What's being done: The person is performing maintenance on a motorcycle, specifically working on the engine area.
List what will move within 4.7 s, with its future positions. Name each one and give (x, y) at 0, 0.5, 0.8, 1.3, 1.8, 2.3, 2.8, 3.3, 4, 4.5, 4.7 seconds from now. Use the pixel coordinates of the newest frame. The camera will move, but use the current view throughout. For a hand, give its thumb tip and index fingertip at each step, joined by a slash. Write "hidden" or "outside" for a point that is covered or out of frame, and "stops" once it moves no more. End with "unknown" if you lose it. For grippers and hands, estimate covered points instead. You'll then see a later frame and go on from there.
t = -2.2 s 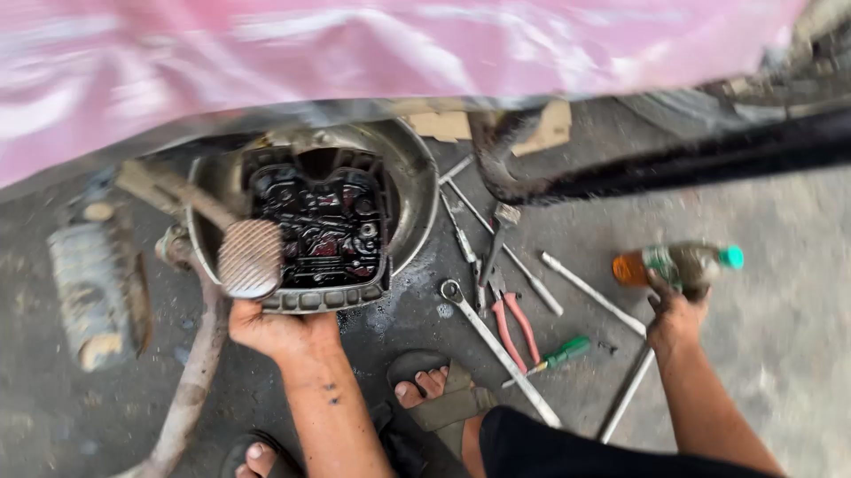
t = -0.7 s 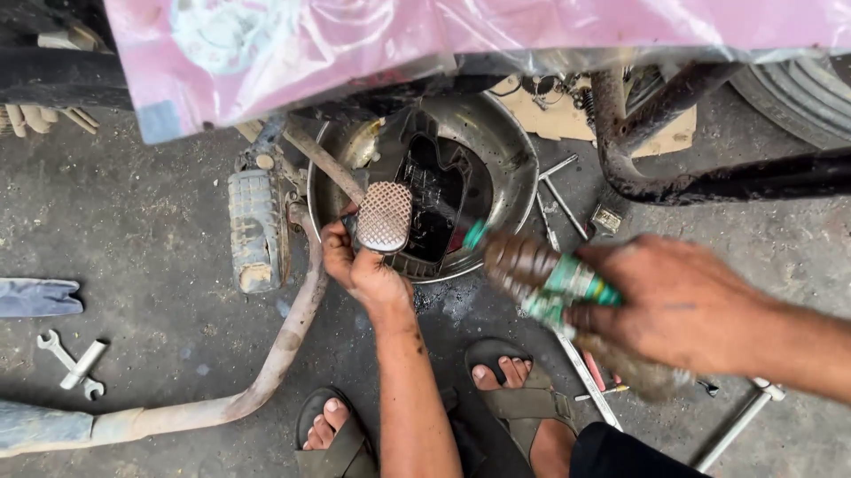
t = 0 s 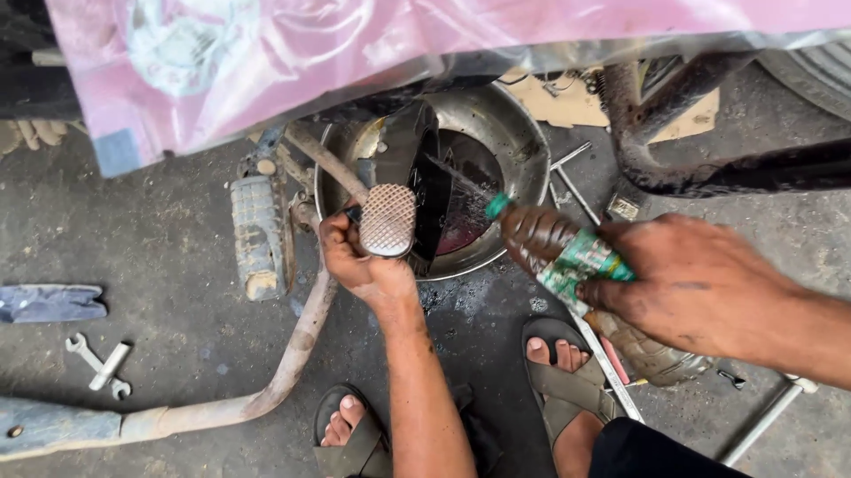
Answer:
black engine valve cover: (410, 183) (420, 185) (422, 185) (436, 197) (443, 193) (437, 185) (438, 185) (437, 184) (430, 190) (423, 184) (438, 192)
plastic bottle with green cap: (596, 285) (587, 283) (590, 275) (591, 278) (594, 291) (604, 306) (598, 316) (605, 280) (601, 301) (596, 299) (594, 304)
left hand: (354, 220)/(352, 216) (383, 221)/(357, 220) (391, 225)/(356, 223) (387, 237)/(365, 228) (383, 244)/(367, 227) (406, 231)/(372, 220) (410, 236)/(378, 227) (405, 238)/(370, 225) (405, 237)/(364, 231) (416, 230)/(369, 228) (391, 241)/(368, 231)
right hand: (594, 301)/(611, 278) (585, 295)/(609, 283) (586, 283)/(607, 273) (588, 288)/(591, 260) (581, 297)/(605, 310) (604, 316)/(622, 299) (597, 306)/(624, 308) (599, 292)/(613, 277) (598, 297)/(619, 289) (604, 288)/(627, 281) (596, 298)/(599, 276)

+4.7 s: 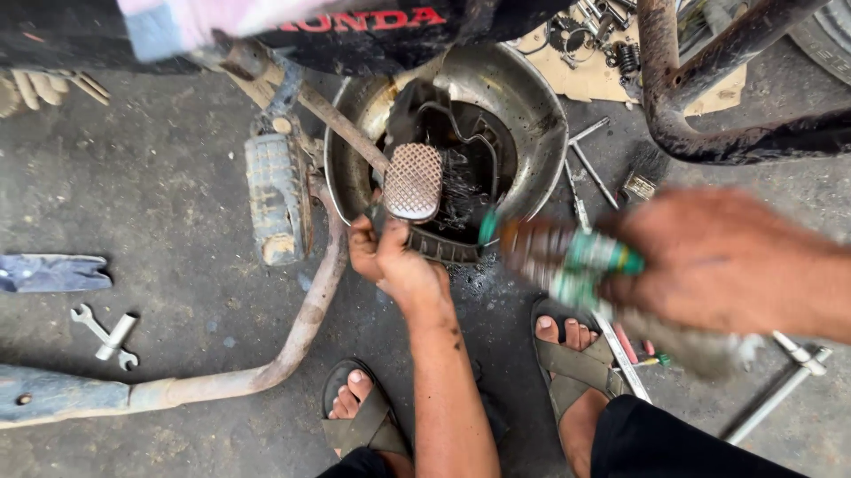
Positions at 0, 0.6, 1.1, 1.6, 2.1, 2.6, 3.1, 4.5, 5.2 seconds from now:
black engine valve cover: (449, 170) (453, 175) (450, 168) (449, 186) (463, 185) (460, 180) (461, 182) (457, 172) (437, 183)
plastic bottle with green cap: (612, 285) (628, 314) (661, 304) (644, 303) (645, 303) (630, 301) (613, 310) (645, 290) (622, 307)
left hand: (401, 220)/(376, 211) (397, 213)/(389, 197) (456, 220)/(401, 163) (448, 260)/(437, 203) (450, 265)/(461, 238) (459, 264)/(470, 246) (458, 263)/(473, 240) (426, 259)/(437, 215) (443, 239)/(394, 201)
right hand: (615, 279)/(616, 256) (617, 324)/(634, 305) (643, 315)/(633, 287) (641, 296)/(647, 285) (640, 313)/(654, 302) (622, 317)/(618, 287) (609, 315)/(631, 310) (644, 313)/(635, 296) (633, 299)/(630, 277)

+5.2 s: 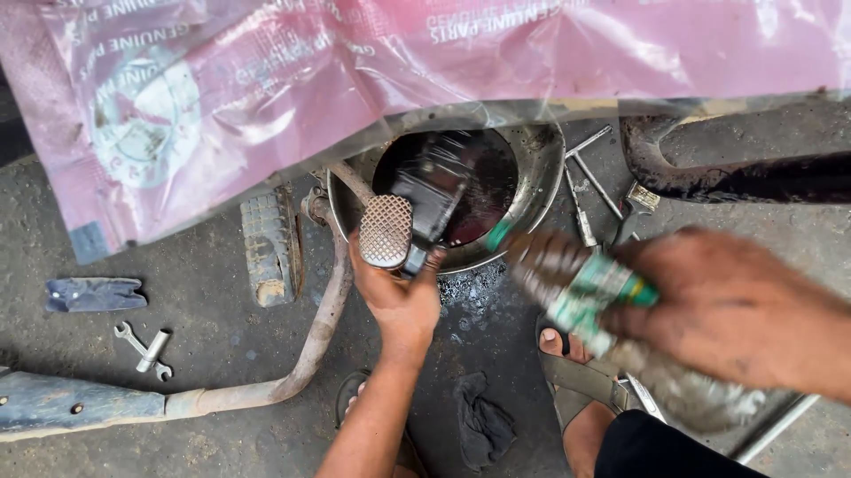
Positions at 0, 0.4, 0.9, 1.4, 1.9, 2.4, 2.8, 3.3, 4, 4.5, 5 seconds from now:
black engine valve cover: (433, 193) (442, 189) (457, 196) (453, 200) (441, 199) (433, 191) (451, 198) (465, 193) (467, 182) (459, 176) (450, 174)
plastic bottle with green cap: (622, 319) (580, 307) (596, 287) (603, 289) (605, 297) (605, 295) (597, 286) (596, 338) (609, 345) (610, 312) (629, 281)
left hand: (441, 248)/(389, 213) (401, 247)/(371, 224) (404, 240)/(384, 214) (415, 227)/(385, 220) (439, 210)/(397, 208) (447, 210)/(394, 204) (419, 222)/(390, 204) (411, 232)/(374, 190) (419, 240)/(381, 204) (435, 233)/(391, 199) (438, 230)/(395, 200)
right hand: (632, 312)/(633, 287) (596, 317)/(590, 307) (604, 293)/(593, 281) (594, 304)/(587, 287) (596, 308)/(613, 289) (596, 302)/(610, 286) (585, 288)/(602, 291) (587, 350)/(604, 325) (602, 336)/(617, 338) (615, 320)/(599, 313) (618, 281)/(646, 289)

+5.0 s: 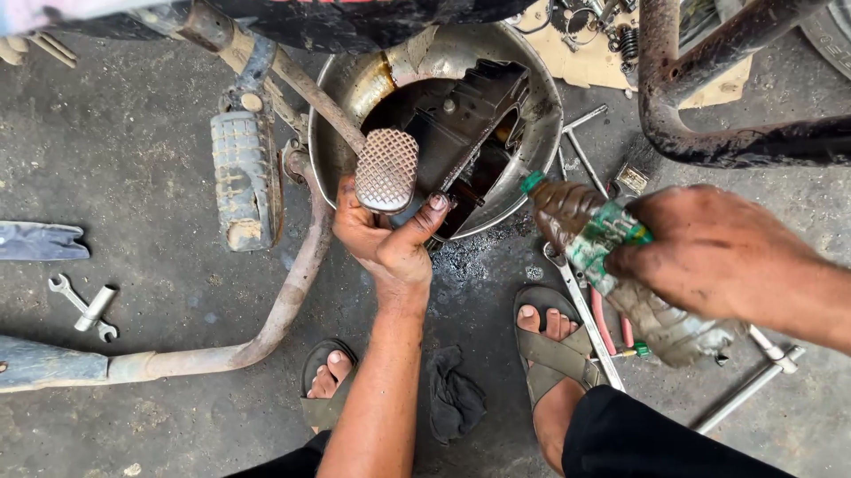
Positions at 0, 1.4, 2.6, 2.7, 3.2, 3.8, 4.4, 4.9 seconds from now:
black engine valve cover: (455, 141) (446, 154) (470, 166) (471, 158) (471, 162) (475, 178) (479, 172) (502, 151)
plastic bottle with green cap: (625, 263) (601, 260) (598, 261) (599, 286) (598, 240) (573, 225) (783, 206) (789, 189)
left hand: (439, 200)/(393, 166) (430, 197)/(396, 175) (345, 179)/(382, 156) (346, 180)/(383, 156) (360, 179)/(383, 161) (355, 169)/(380, 153) (369, 193)/(389, 166) (418, 203)/(432, 169)
right hand: (615, 263)/(640, 272) (605, 264)/(627, 264) (585, 265)/(594, 272) (594, 301)/(611, 301) (598, 251)/(622, 253) (600, 253)/(617, 224) (772, 214)/(779, 202) (471, 160)/(482, 140)

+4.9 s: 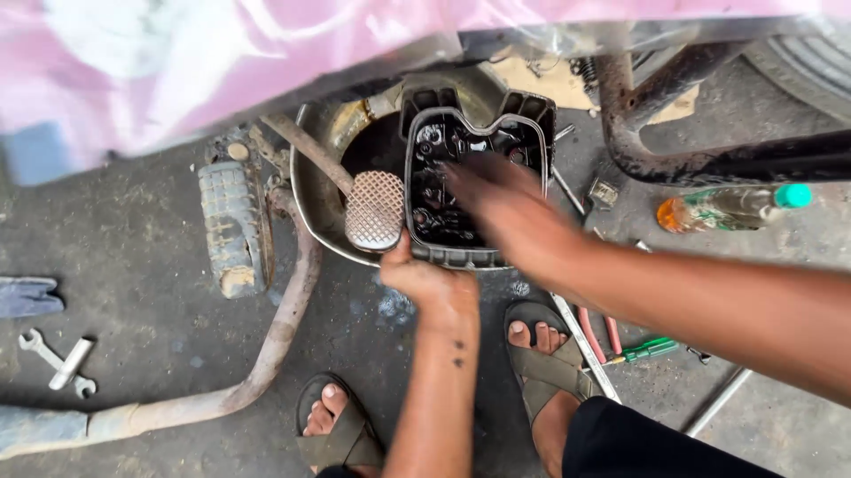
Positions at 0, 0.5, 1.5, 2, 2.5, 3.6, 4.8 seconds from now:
black engine valve cover: (476, 179) (480, 188) (456, 191) (457, 178) (464, 186) (460, 185) (481, 177)
left hand: (401, 231)/(413, 198) (417, 229)/(410, 206) (403, 233)/(388, 224) (406, 236)/(384, 231) (410, 246)/(402, 224) (428, 240)/(406, 204) (404, 238)/(409, 229)
right hand: (448, 190)/(458, 170) (482, 134)/(461, 133) (492, 208)/(427, 173) (530, 255)/(498, 220) (495, 221)/(461, 189) (472, 104)/(453, 99) (510, 267)/(464, 219)

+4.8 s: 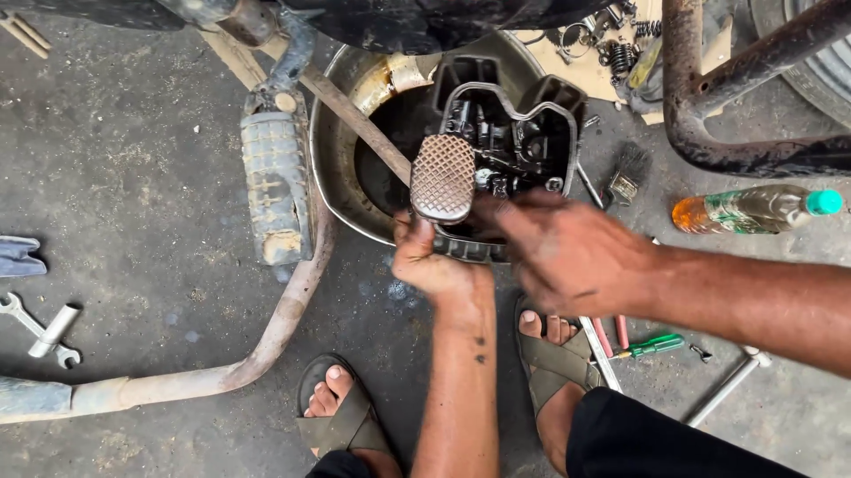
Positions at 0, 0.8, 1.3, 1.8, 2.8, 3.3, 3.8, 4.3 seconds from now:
black engine valve cover: (505, 159) (527, 145) (504, 146) (491, 166) (495, 147) (516, 147) (495, 155) (494, 164)
left hand: (416, 218)/(420, 209) (446, 226)/(433, 196) (428, 232)/(417, 199) (417, 239)/(409, 214) (419, 231)/(415, 211) (422, 227)/(434, 189) (423, 228)/(403, 192) (446, 212)/(417, 197)
right hand: (532, 257)/(488, 202) (509, 261)/(500, 206) (509, 264)/(492, 215) (529, 251)/(500, 201) (477, 214)/(474, 194) (462, 215)/(467, 180) (541, 232)/(507, 186) (545, 219)/(530, 167)

